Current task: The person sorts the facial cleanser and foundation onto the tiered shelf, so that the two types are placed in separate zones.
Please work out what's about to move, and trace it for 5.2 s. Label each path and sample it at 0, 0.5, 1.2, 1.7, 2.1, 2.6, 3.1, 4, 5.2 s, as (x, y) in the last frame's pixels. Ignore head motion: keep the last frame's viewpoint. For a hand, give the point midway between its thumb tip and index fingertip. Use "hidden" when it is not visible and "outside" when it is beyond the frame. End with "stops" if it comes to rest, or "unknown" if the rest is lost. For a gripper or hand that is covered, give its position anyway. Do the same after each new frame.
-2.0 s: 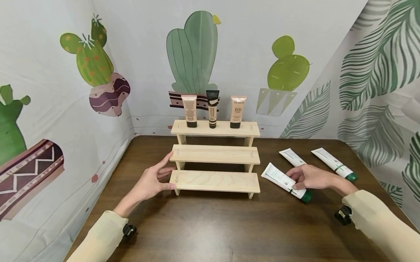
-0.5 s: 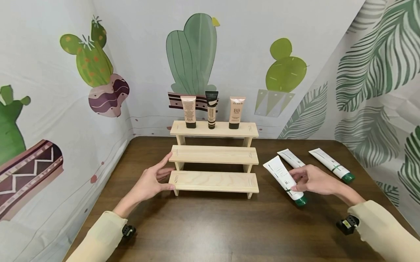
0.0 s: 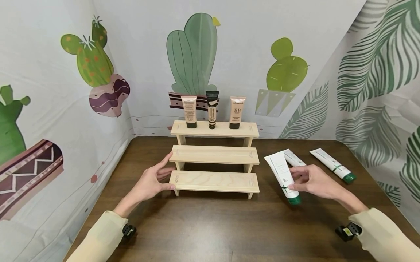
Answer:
white cleanser tube with green cap: (283, 177) (279, 168) (252, 150) (229, 142) (212, 140) (198, 135) (189, 134) stops
right hand: (288, 180) (284, 172) (255, 156) (231, 147) (213, 144) (200, 139) (191, 137) (189, 138) (200, 146)

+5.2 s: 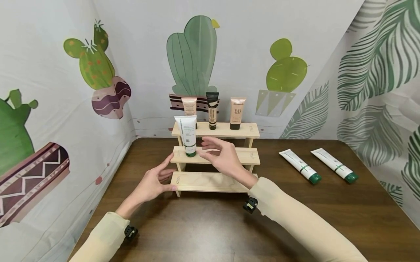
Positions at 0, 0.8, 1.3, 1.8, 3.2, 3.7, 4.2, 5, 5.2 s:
right hand: (201, 147) (234, 159) (271, 157) (299, 160) (304, 164) (302, 167) (301, 169) stops

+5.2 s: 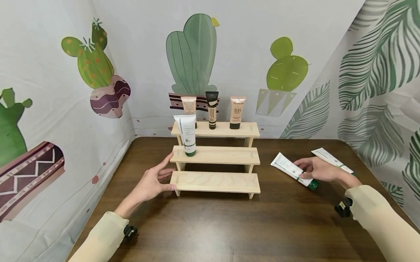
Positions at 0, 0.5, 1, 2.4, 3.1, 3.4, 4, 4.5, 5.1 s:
white cleanser tube with green cap: (293, 170) (293, 171) (292, 173) (289, 170) (279, 157) (269, 150) (245, 143) (227, 138) (216, 136)
right hand: (298, 171) (297, 173) (297, 174) (294, 171) (282, 160) (271, 153) (248, 147) (230, 142) (218, 139)

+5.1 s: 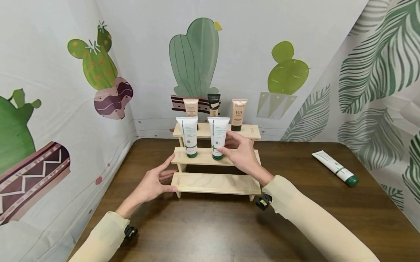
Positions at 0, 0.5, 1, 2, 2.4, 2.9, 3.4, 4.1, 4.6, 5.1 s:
right hand: (220, 140) (217, 140) (217, 140) (222, 142) (243, 149) (282, 158) (313, 161) (336, 162) (340, 163) (340, 167)

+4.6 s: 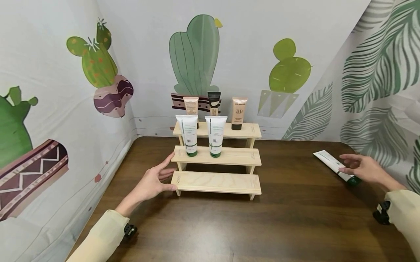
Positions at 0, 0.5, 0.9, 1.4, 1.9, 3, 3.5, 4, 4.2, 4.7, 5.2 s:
white cleanser tube with green cap: (336, 167) (334, 165) (330, 166) (326, 171) (321, 173) (308, 175) (306, 177) (305, 176) (305, 175) (298, 171) (290, 165)
right hand: (342, 163) (342, 167) (335, 169) (332, 171) (327, 172) (316, 177) (314, 180) (308, 178) (306, 176) (297, 170) (290, 165)

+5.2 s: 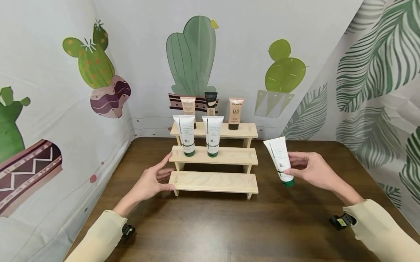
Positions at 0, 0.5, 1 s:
white cleanser tube with green cap: (280, 161) (267, 148) (248, 138)
right hand: (286, 164) (269, 153) (251, 142)

